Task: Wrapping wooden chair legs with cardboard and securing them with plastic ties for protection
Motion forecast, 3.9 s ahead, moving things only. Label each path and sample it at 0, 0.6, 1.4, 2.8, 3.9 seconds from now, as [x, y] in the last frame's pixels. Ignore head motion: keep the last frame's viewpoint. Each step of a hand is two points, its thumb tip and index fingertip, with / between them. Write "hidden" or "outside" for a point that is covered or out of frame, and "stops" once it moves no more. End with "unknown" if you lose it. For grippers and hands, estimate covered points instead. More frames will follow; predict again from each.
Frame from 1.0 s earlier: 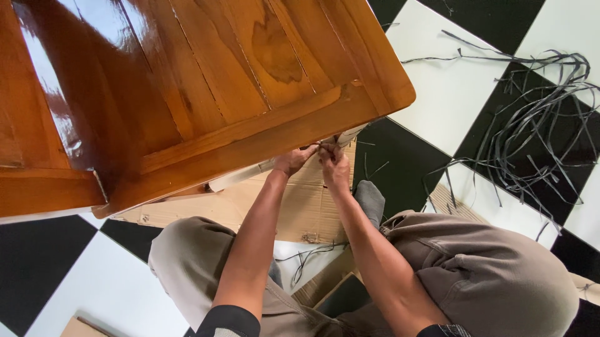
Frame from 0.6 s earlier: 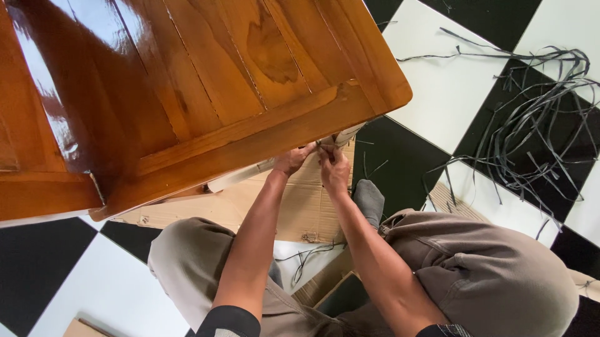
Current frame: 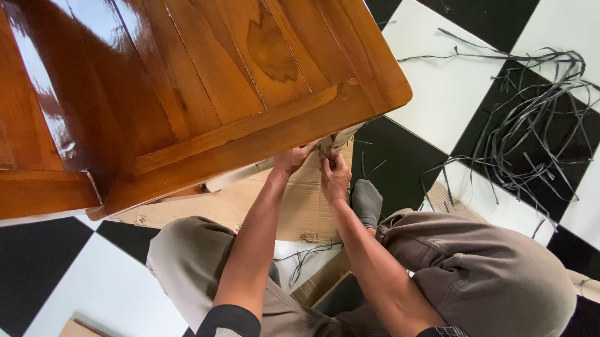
black plastic tie: [319, 146] [320, 144] [328, 94] stops
left hand: [319, 146]/[308, 146] [317, 138]/[307, 142] [305, 116]/[306, 112] [326, 147]/[331, 153] [313, 148]/[310, 150]
right hand: [324, 158]/[323, 158] [322, 159]/[322, 161] [339, 146]/[340, 145] [347, 123]/[353, 117] [395, 135]/[397, 133]

